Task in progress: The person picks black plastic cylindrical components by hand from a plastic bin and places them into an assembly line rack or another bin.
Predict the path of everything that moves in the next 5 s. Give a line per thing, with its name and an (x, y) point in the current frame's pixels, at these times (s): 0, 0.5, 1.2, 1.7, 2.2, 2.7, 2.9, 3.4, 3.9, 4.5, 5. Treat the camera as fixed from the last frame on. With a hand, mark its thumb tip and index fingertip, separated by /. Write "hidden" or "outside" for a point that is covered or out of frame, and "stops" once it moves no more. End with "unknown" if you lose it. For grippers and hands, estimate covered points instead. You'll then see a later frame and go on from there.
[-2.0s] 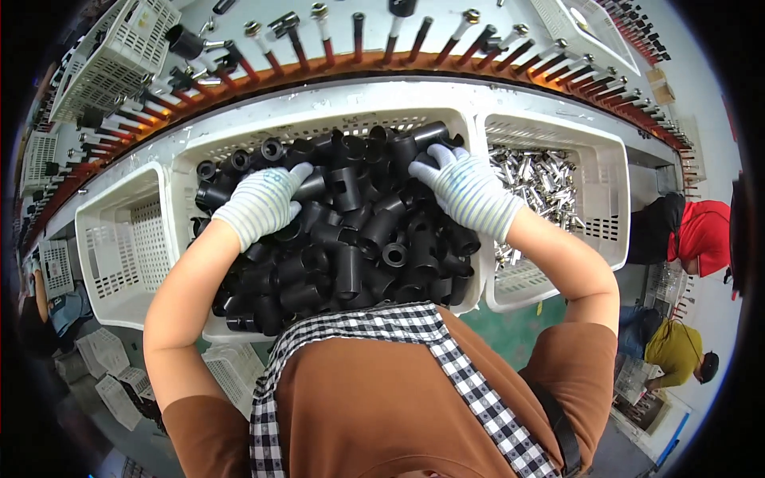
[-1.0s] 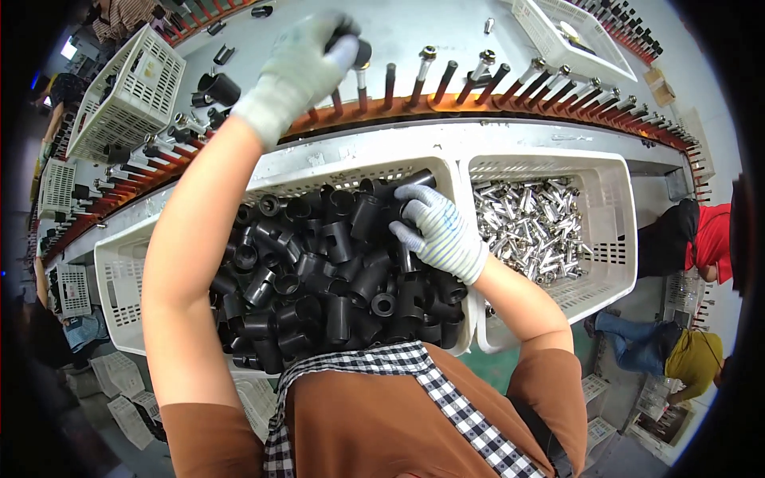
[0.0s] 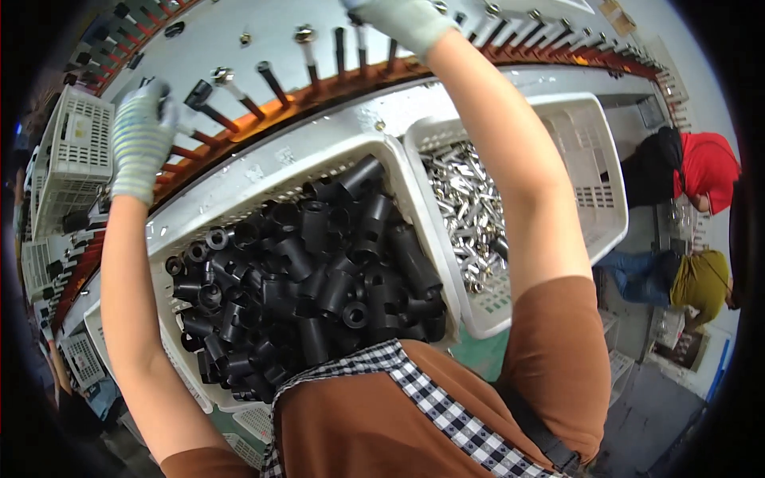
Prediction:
black plastic cylinder: (155, 91) (118, 167) (118, 167) (118, 167) hidden hidden hidden hidden hidden hidden hidden
black plastic cylinder: (356, 14) (76, 221) (76, 221) (76, 221) (76, 221) (76, 221) (76, 221) (76, 221) hidden hidden hidden
black plastic cylinder: hidden hidden (303, 238) (278, 28) (214, 70) (58, 245) (58, 245) (58, 245) (58, 245) (58, 245) hidden
black plastic cylinder: (500, 247) (500, 247) (487, 191) (477, 176) (428, 9) (356, 21) (320, 33) stops
black plastic cylinder: hidden hidden hidden hidden hidden hidden hidden (266, 211) (317, 5) (262, 38) (183, 89)
black plastic cylinder: hidden hidden hidden hidden hidden hidden hidden hidden (332, 213) outside (407, 4)
left hand: (166, 98)/(163, 88) (180, 221)/(171, 182) (313, 261)/(302, 206) (300, 21)/(287, 9) (215, 56)/(206, 53) (245, 183)/(239, 151) (285, 240)/(279, 221) (282, 224)/(266, 218) (340, 13)/outside (282, 39)/(264, 36) (170, 162)/(142, 123)
right hand: outside (418, 93)/(422, 74) (469, 200)/(485, 184) (469, 184)/(471, 161) outside (341, 24)/(352, 9) (351, 193)/(337, 183) (390, 244)/(364, 237) (339, 242)/(341, 225) outside (390, 8)/outside

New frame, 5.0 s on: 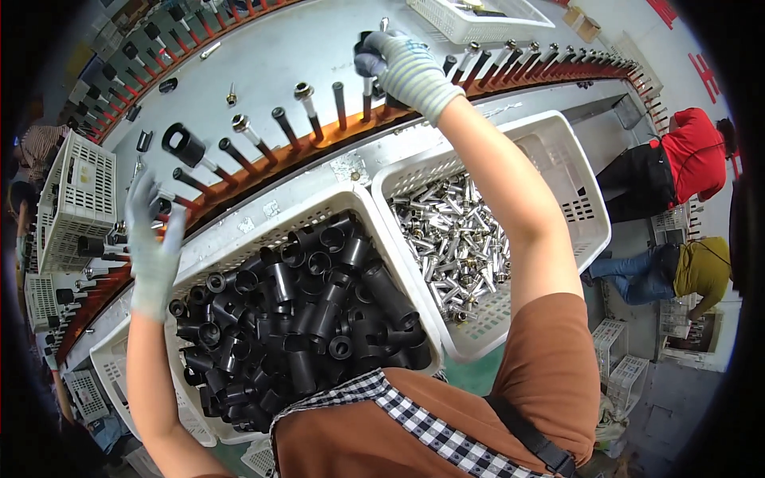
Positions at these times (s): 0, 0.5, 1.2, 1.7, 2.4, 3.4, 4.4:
empty white plastic basket: (112, 376) (112, 376) (136, 407) outside outside outside outside
left hand: (175, 209)/(149, 172) (158, 429)/(152, 430) (183, 388)/(177, 387) outside/(260, 474) (351, 453)/(344, 453) outside outside
right hand: (356, 62)/(365, 52) (478, 10)/(479, 5) (316, 73)/(308, 31) (124, 313)/(105, 317) (130, 351)/(122, 353) (135, 404)/(135, 401) (202, 469)/(197, 459)

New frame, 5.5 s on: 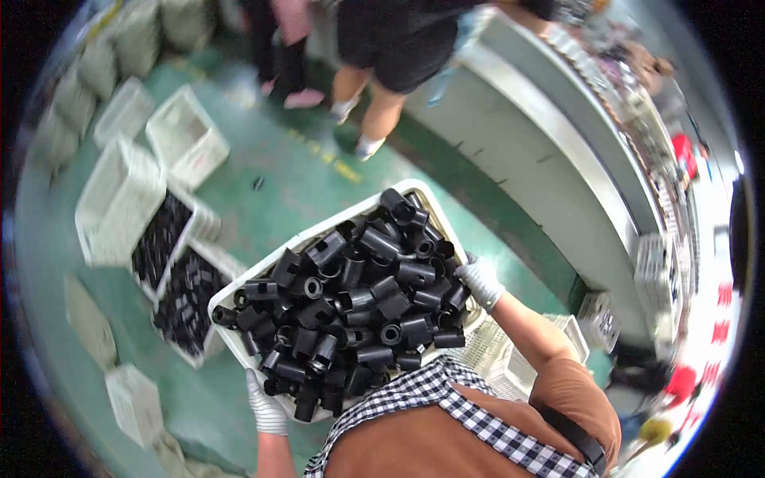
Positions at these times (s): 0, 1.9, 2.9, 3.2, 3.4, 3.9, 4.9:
white basket full of black cylinders: (347, 301) (427, 258) (417, 259) stops
black plastic cylinder: hidden (550, 224) (370, 83) (291, 93) stops
black plastic cylinder: hidden hidden hidden (478, 183) (493, 174) (464, 67) hidden
black plastic cylinder: hidden hidden (344, 156) (341, 155) (338, 154) (332, 153) (323, 45)
left hand: (245, 372)/(264, 354) (298, 215)/(317, 214) (284, 231)/(271, 205) (337, 169)/(361, 151) (346, 161)/(367, 151) (345, 158)/(334, 142) (330, 37)/(324, 30)
right hand: (457, 275)/(451, 262) (555, 258)/(577, 232) (434, 75)/(449, 48) (480, 199)/(489, 169) (480, 191)/(490, 153) (453, 83)/(467, 74) (536, 69)/(551, 56)

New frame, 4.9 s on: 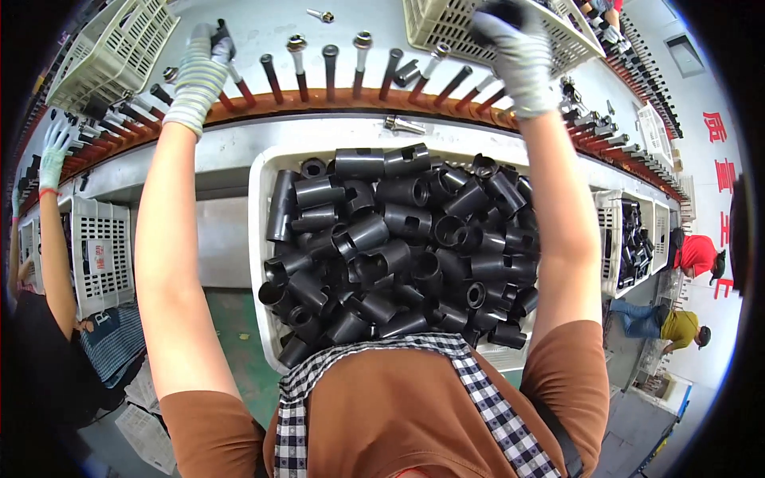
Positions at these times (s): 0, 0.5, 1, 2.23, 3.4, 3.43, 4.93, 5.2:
black plastic cylinder: (222, 42) (160, 62) (160, 62) hidden hidden hidden hidden hidden
black plastic cylinder: (496, 22) (370, 23) (269, 27) (269, 27) hidden hidden hidden hidden
black plastic cylinder: hidden hidden (461, 133) (268, 30) hidden hidden hidden hidden
black plastic cylinder: hidden hidden hidden (477, 53) (112, 91) (112, 91) hidden hidden
black plastic cylinder: hidden hidden hidden hidden hidden hidden (486, 30) (378, 15)
left hand: (224, 36)/(215, 31) (281, 125)/(267, 88) (340, 170)/(362, 144) (284, 90)/(241, 49) (304, 208)/(313, 172) (309, 201)/(321, 165) (282, 249)/(256, 213) (281, 255)/(267, 226)
right hand: (481, 17)/(492, 3) (372, 41)/(398, 10) (463, 114)/(457, 106) (474, 46)/(477, 44) (387, 187)/(375, 163) (380, 202)/(368, 177) (464, 22)/(478, 10) (340, 23)/(356, 9)

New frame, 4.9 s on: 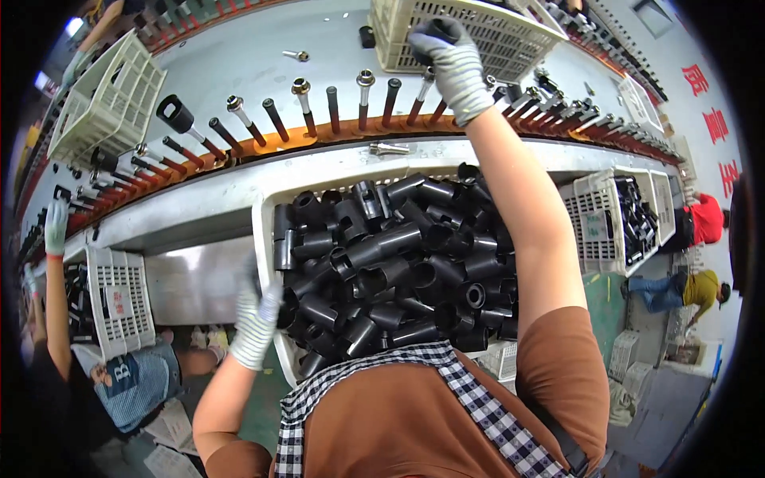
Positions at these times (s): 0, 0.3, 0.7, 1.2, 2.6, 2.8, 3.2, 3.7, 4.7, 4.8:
white basket full of black cylinders: (392, 269) (402, 271) (477, 246) stops
black plastic cylinder: (430, 39) (331, 49) (278, 73) (278, 73) hidden hidden hidden hidden hidden hidden
black plastic cylinder: hidden hidden hidden hidden hidden (479, 60) (430, 58) (336, 70) stops
black plastic cylinder: hidden hidden hidden hidden hidden hidden hidden (407, 204) (303, 80) (279, 84)
black plastic cylinder: hidden hidden hidden hidden hidden hidden hidden hidden (585, 102) (547, 101)
left hand: (279, 280)/(253, 250) (278, 285)/(264, 260) (285, 241)/(284, 218) (330, 223)/(334, 201) (375, 232)/(378, 199) (393, 221)/(396, 187) (417, 215)/(421, 195) (445, 197)/(444, 165) (402, 75)/(385, 70) (379, 75)/(362, 68)
right hand: (409, 37)/(423, 22) (300, 63)/(313, 47) (317, 144)/(311, 111) (392, 189)/(390, 182) (407, 200)/(400, 185) (455, 54)/(453, 55) (399, 52)/(396, 46) (397, 85)/(390, 62) (560, 88)/(561, 85) (524, 93)/(525, 89)

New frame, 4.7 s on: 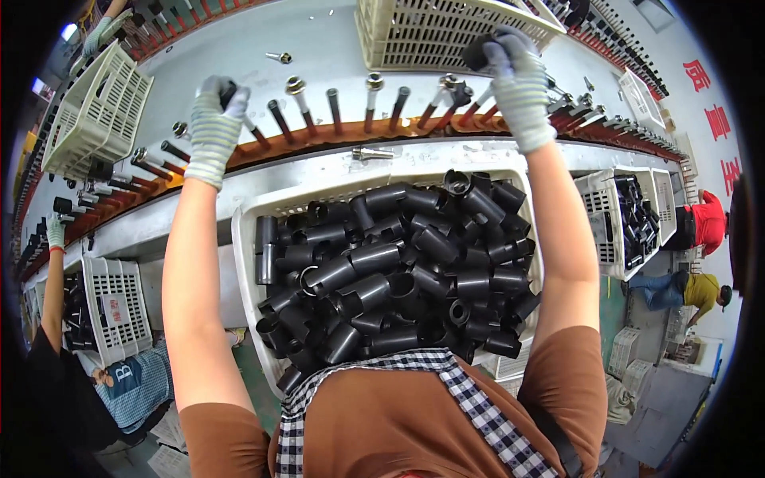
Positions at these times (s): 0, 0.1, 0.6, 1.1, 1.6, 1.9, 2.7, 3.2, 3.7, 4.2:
black plastic cylinder: (226, 93) (205, 102) (92, 178) (92, 178) (92, 178) (92, 178) hidden hidden hidden hidden
black plastic cylinder: (480, 53) (436, 72) (100, 162) (100, 162) (100, 162) (100, 162) (100, 162) (100, 162) hidden hidden
black plastic cylinder: hidden hidden hidden hidden (405, 31) (333, 48) (218, 93) stops
black plastic cylinder: hidden hidden hidden hidden hidden hidden hidden (458, 372) (411, 113) (341, 68)
left hand: (247, 90)/(231, 89) (224, 98)/(207, 96) (271, 230)/(240, 191) (299, 256)/(296, 234) (310, 253)/(307, 238) (308, 253)/(309, 241) (304, 261)/(308, 237) (469, 356)/(480, 348) (394, 108)/(413, 99) (337, 48)/(343, 50)
right hand: (487, 45)/(491, 41) (436, 65)/(439, 59) (408, 28)/(418, 3) (446, 104)/(453, 105) (425, 3)/(387, 8) (340, 27)/(338, 15) (382, 220)/(372, 190) (481, 198)/(470, 179) (495, 213)/(487, 180) (560, 111)/(561, 83)

